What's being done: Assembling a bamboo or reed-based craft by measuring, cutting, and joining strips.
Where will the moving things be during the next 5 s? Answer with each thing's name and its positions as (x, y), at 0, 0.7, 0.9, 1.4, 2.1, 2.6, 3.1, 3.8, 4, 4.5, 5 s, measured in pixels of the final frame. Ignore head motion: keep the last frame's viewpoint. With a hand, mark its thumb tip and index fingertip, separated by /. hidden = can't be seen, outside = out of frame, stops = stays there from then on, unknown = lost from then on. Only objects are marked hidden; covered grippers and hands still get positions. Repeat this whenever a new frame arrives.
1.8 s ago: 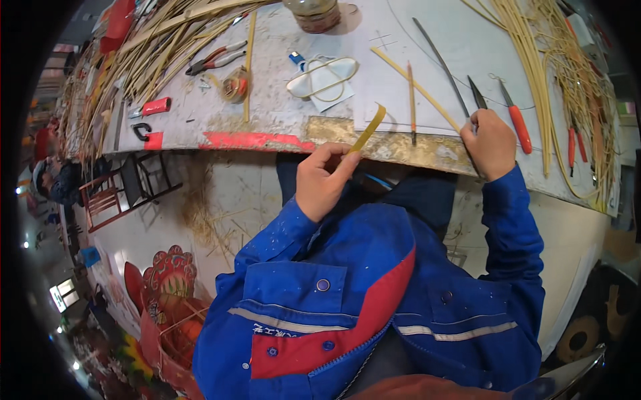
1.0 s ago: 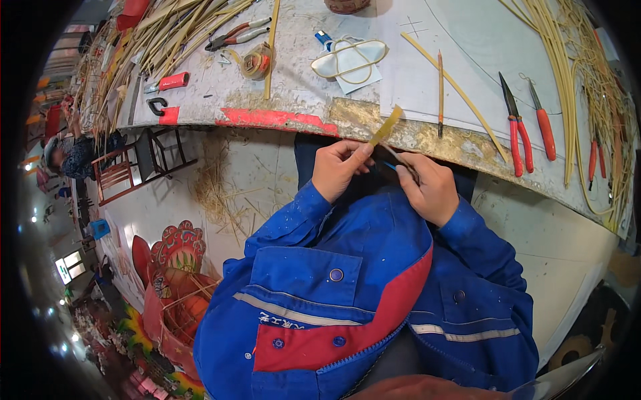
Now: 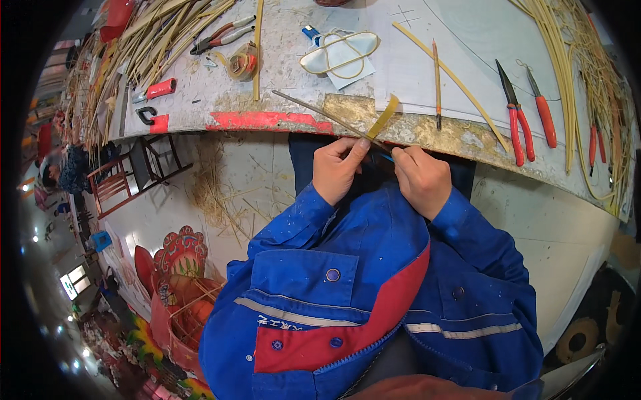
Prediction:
hacksaw blade: (333, 118) (332, 117) (333, 117) (336, 118) (353, 135) (365, 140) (345, 126) (360, 136) (397, 162) (336, 117) (369, 142)
right hand: (398, 162)/(396, 151) (398, 160)/(396, 151) (398, 161)/(396, 152) (402, 166)/(399, 156) (418, 176)/(414, 165) (420, 175)/(417, 165) (413, 170)/(410, 161) (420, 178)/(417, 170) (447, 200)/(446, 195) (401, 163)/(398, 155) (428, 184)/(427, 177)

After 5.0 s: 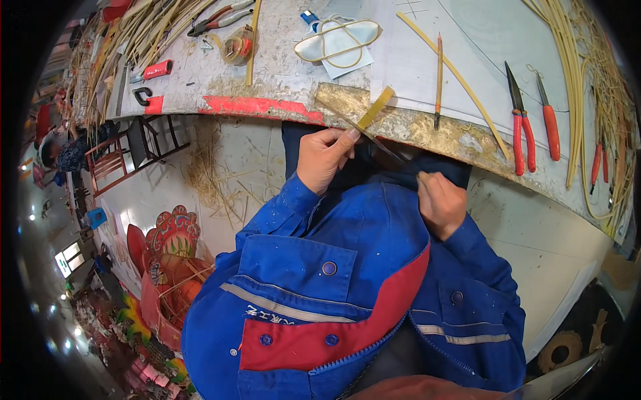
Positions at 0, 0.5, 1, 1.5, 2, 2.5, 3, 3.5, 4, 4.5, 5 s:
short curved bamboo strip: (375, 109) (401, 143) (398, 148) (394, 169) (427, 116) (413, 137) (396, 141) (357, 156) (368, 143) (378, 155) (378, 161)
straight bamboo offcut: hidden hidden hidden (279, 138) (293, 114) (308, 89) stops
hacksaw blade: (366, 134) (525, 65) (531, 70) stops
red-handled snips: (600, 157) (600, 157) (600, 157) (600, 157) (600, 157) (600, 157) (600, 157) (600, 149) (629, 182) (448, 214) (437, 202)
left hand: (356, 131)/(358, 144) (375, 150)/(368, 142) (381, 150)/(374, 147) (377, 166)/(368, 163) (354, 74)/(346, 62) (406, 142)/(408, 133) (393, 145)/(392, 143) (356, 145)/(355, 147) (367, 147)/(366, 145) (376, 163)/(377, 153) (376, 167)/(374, 160)
right hand: (422, 183)/(421, 176) (530, 147)/(541, 134) (411, 154)/(413, 142) (402, 174)/(409, 173) (427, 130)/(414, 122) (412, 153)/(408, 140) (408, 171)/(411, 165) (592, 154)/(596, 157) (615, 215)/(618, 207) (460, 233)/(453, 209) (437, 230)/(433, 205)

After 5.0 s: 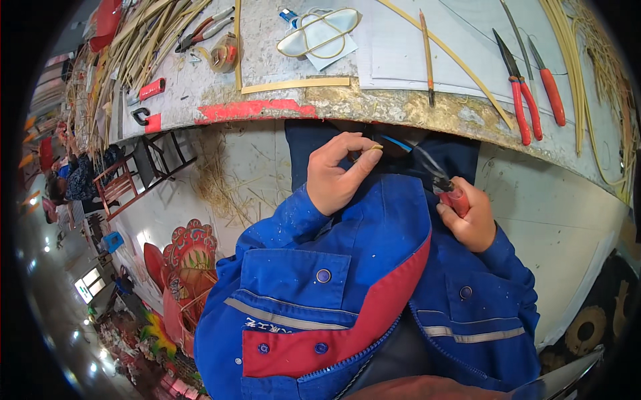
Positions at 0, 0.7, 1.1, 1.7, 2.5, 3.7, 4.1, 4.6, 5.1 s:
short curved bamboo strip: (377, 147) (381, 152) (380, 154) (378, 151) hidden (392, 112) (389, 102) (411, 120) (410, 108)
red-handled snips: (444, 183) (420, 169) (416, 171) (418, 173) (412, 172) (582, 112) stops
red-handled knife: (547, 78) (547, 78) (547, 78) (547, 78) (547, 78) (505, 109) (456, 74) (446, 149) (442, 143)
pencil: (428, 57) (428, 57) (428, 57) (428, 57) (428, 57) (428, 57) (439, 42) (484, 38) (484, 38)
long flat bamboo strip: (452, 55) (452, 55) (452, 55) (452, 55) (452, 55) (452, 55) (438, 30) (473, 27) (473, 27)
left hand: (376, 153)/(372, 146) (380, 159)/(378, 152) (380, 160)/(379, 152) (380, 159)/(378, 153) (366, 158)/(365, 150) (358, 130)/(355, 116) (363, 126)/(361, 114) (380, 124)/(385, 115) (396, 126)/(401, 117)
right hand: (447, 212)/(441, 187) (434, 194)/(434, 147) (428, 194)/(427, 148) (427, 194)/(425, 153) (429, 189)/(432, 154) (485, 97)/(490, 92) (454, 80)/(471, 80) (446, 160)/(444, 129) (442, 162)/(437, 136)

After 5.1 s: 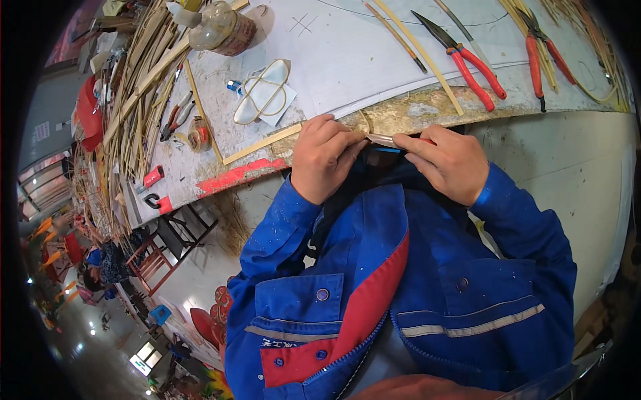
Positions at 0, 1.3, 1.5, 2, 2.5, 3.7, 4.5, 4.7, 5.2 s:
short curved bamboo strip: (367, 124) (357, 115) (353, 113) (351, 108) (328, 101) (394, 126) (379, 135) (382, 132) (384, 131)
red-handled knife: (409, 143) (393, 89) (402, 84) (401, 84) (386, 72) (422, 139) (418, 135) (418, 134) (415, 144)
white paper template sheet: (391, 25) outside outside outside (374, 25) stops
left hand: (361, 145)/(361, 136) (350, 133)/(344, 125) (350, 134)/(345, 126) (356, 127)/(348, 118) (334, 121)/(326, 111) (387, 143)/(377, 146) (376, 159)/(373, 101) (379, 158)/(375, 106) (387, 153)/(376, 104)
right hand: (416, 161)/(400, 139) (402, 100)/(404, 87) (405, 96)/(408, 85) (403, 94)/(408, 85) (390, 90)/(392, 76) (425, 144)/(413, 123) (419, 140)/(412, 119) (419, 140)/(410, 119) (426, 150)/(410, 131)

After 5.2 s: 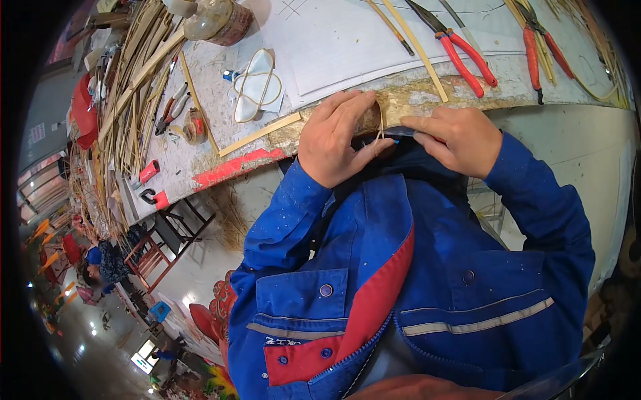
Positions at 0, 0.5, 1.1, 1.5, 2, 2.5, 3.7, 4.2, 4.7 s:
short curved bamboo strip: (382, 120) (377, 107) (375, 115) (371, 116) (369, 115) (381, 146) (360, 110) (355, 114) (358, 116)
red-handled knife: (413, 133) (393, 140) (423, 116) (403, 127) (404, 131) (415, 126) (399, 131) stops
left hand: (385, 142)/(374, 94) (376, 141)/(365, 96) (371, 138)/(365, 132) (369, 138)/(362, 136) (373, 143)/(365, 140) (381, 171)/(373, 169) (370, 136)/(357, 138) (356, 146)/(361, 114) (350, 142)/(363, 111)
right hand: (424, 139)/(407, 120) (392, 142)/(377, 119) (417, 143)/(403, 121) (420, 150)/(402, 125) (414, 148)/(398, 124) (413, 135)/(407, 114) (411, 136)/(394, 118) stops

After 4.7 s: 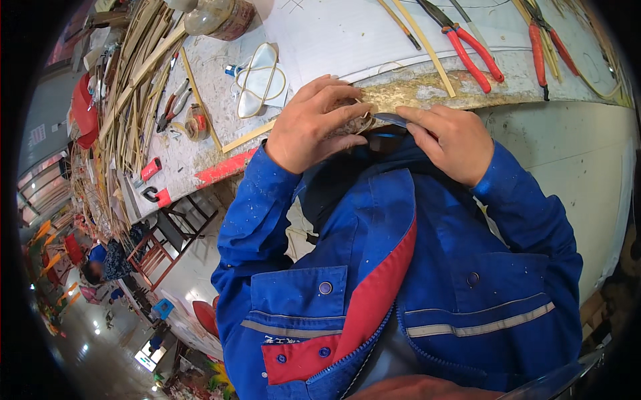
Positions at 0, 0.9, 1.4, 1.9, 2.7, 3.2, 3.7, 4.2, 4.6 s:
short curved bamboo strip: (365, 110) (376, 115) (380, 114) (378, 112) (377, 100) (371, 102) (376, 112) (382, 126) (370, 98)
red-handled knife: (405, 123) (406, 123) (408, 132) (440, 133) (411, 124) (408, 124) (405, 122) (415, 123) (405, 125)
left hand: (356, 136)/(370, 104) (377, 135)/(364, 104) (382, 135)/(365, 103) (373, 130)/(369, 122) (373, 129)/(370, 121) (367, 133)/(364, 122) (374, 142)/(372, 134) (378, 153)/(376, 148) (368, 126)/(365, 119)
right hand: (417, 130)/(404, 110) (418, 131)/(402, 110) (425, 137)/(403, 118) (432, 138)/(419, 103) (424, 142)/(405, 118) (420, 140)/(402, 116) (415, 140)/(400, 114) (420, 135)/(406, 109) (421, 142)/(403, 119)

